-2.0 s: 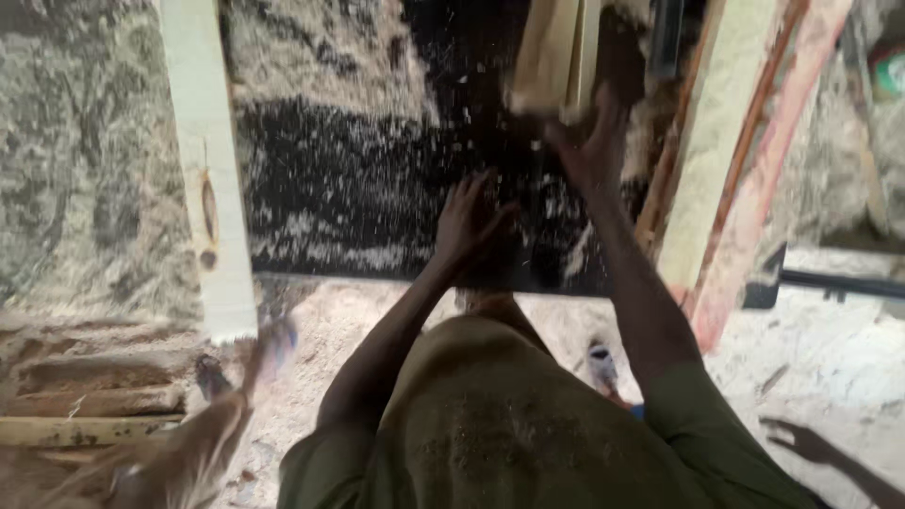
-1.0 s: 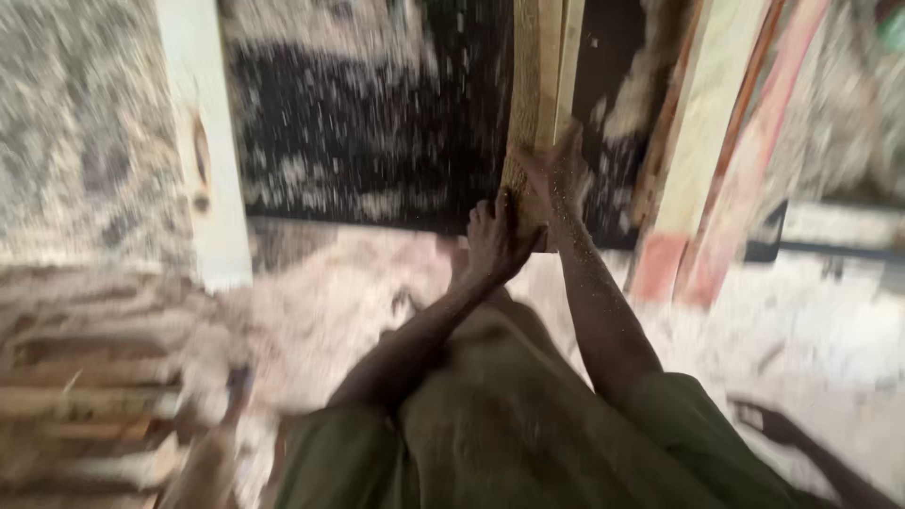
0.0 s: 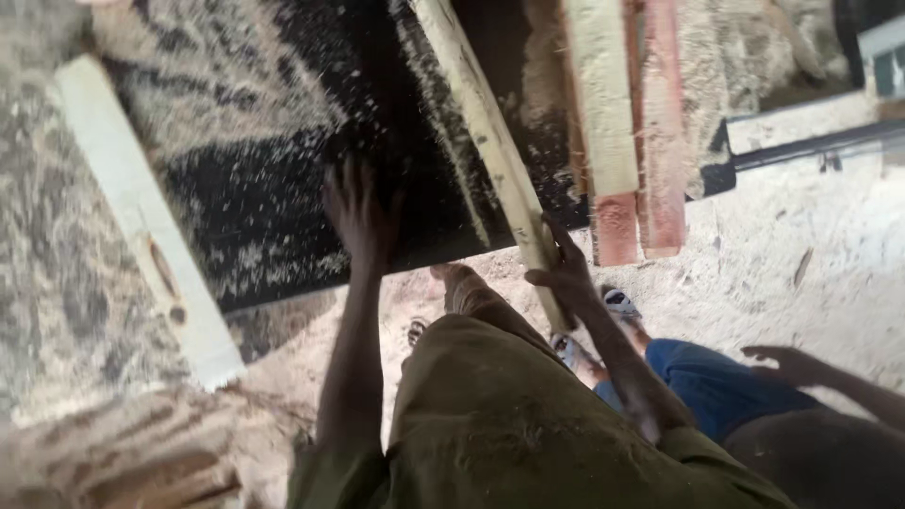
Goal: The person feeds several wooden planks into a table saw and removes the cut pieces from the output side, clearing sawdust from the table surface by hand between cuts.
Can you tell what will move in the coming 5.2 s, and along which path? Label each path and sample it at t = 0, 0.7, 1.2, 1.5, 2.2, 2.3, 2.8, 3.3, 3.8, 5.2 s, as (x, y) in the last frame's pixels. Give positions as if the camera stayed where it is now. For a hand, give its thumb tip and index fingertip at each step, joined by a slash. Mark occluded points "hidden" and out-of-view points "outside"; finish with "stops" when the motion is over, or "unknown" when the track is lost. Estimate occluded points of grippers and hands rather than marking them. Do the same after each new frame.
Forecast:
narrow pale wooden strip: (495, 148) (651, 65) (684, 55) stops
pale sawn wooden plank: hidden hidden hidden hidden (424, 45) (432, 90) (509, 235) (616, 173) (573, 102) (573, 102)
pale batten with orange-brown edge: hidden hidden hidden hidden hidden hidden (457, 195) (338, 65) hidden hidden
left hand: (400, 187)/(359, 159) (411, 377)/(378, 366) (415, 369)/(389, 367) (433, 295)/(414, 284) (493, 149)/(436, 106) (508, 195)/(450, 155) (509, 305)/(488, 289) (366, 67)/(316, 56) (425, 373)/(393, 370) (443, 404)/(447, 392)
right hand: (522, 278)/(550, 212) (618, 126)/(661, 65) (473, 209)/(485, 171) (474, 203)/(487, 168) (430, 83)/(459, 68) (441, 127)/(469, 115) (526, 268)/(549, 228) (575, 190)/(630, 140) (523, 125)/(524, 89) (456, 163)/(467, 124)

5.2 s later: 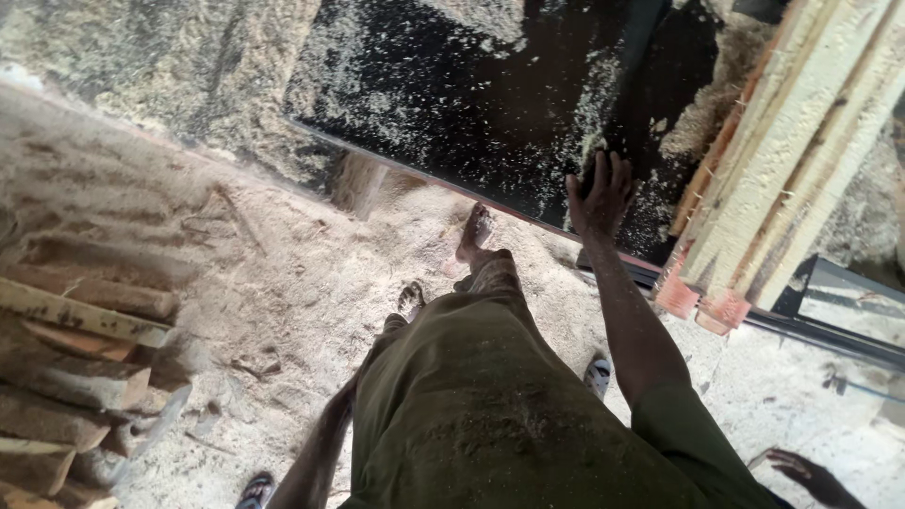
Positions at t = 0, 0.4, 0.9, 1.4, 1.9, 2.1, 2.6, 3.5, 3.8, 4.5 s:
pale batten with orange-brown edge: hidden hidden hidden hidden hidden hidden hidden (673, 38) (671, 41) (609, 114)
left hand: (401, 353)/(403, 348) (382, 314)/(387, 309) (366, 305)/(381, 299) (314, 227)/(416, 188) (384, 318)/(367, 315) (410, 281)/(394, 269) (400, 308)/(381, 302) (482, 133)/(458, 97) (485, 120)/(460, 85) (470, 123)/(446, 103)
right hand: (570, 175)/(603, 153) (570, 175)/(603, 152) (567, 176)/(600, 153) (572, 181)/(606, 160) (576, 176)/(609, 155) (570, 172)/(604, 151) (571, 167)/(602, 146) outside (658, 11)/(704, 11) (569, 181)/(596, 174)

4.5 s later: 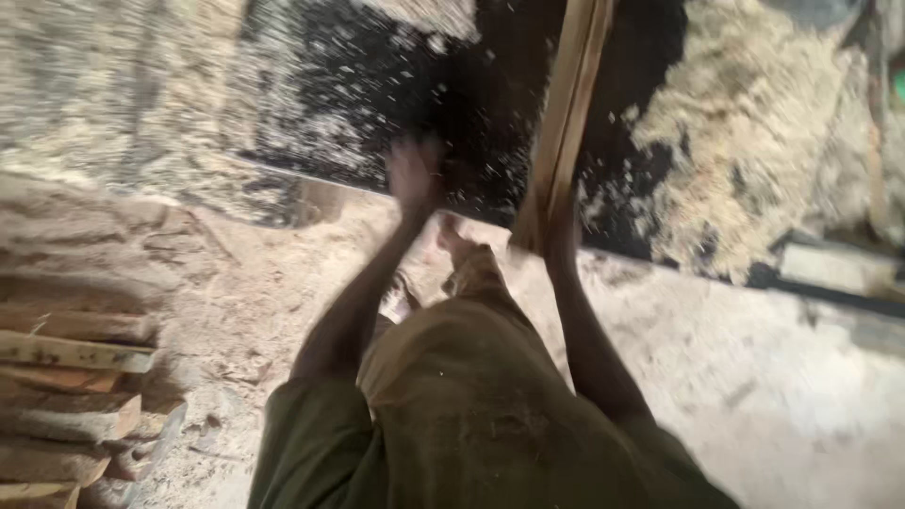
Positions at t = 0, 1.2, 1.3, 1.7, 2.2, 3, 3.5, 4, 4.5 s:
pale batten with orange-brown edge: (580, 120) (627, 146) (654, 150) (756, 159) (753, 142) stops
flat pale offcut board: (554, 120) (169, 63) stops
thick timber slab with bark: hidden hidden hidden hidden hidden outside outside (567, 5) (501, 113)
left hand: (440, 152)/(414, 132) (255, 213)/(195, 198) (290, 253)/(246, 232) (321, 324)/(288, 320) (351, 314)/(333, 309) (472, 154)/(456, 115) outside (558, 54)/(510, 1) (490, 269)/(474, 203)
right hand: (545, 198)/(571, 188) (567, 238)/(616, 223) (605, 221)/(639, 214) (638, 174)/(688, 158) (543, 195)/(576, 172) (548, 189)/(578, 164) outside (590, 117)/(584, 58) (524, 234)/(543, 213)

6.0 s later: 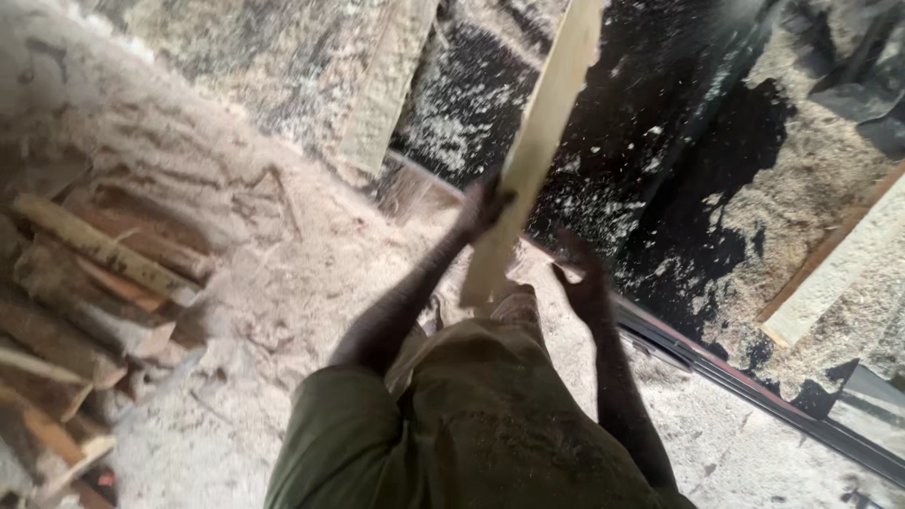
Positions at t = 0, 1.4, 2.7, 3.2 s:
thick timber slab with bark: hidden hidden (764, 47) (736, 88)
wide thin wavy-edged board: (537, 148) (357, 29) stops
left hand: (511, 175)/(506, 165) (539, 150)/(517, 116) (734, 77)/(684, 60) (686, 140)/(638, 123)
right hand: (555, 261)/(565, 230) (656, 256)/(692, 245) (751, 73)/(737, 83) (707, 135)/(695, 136)

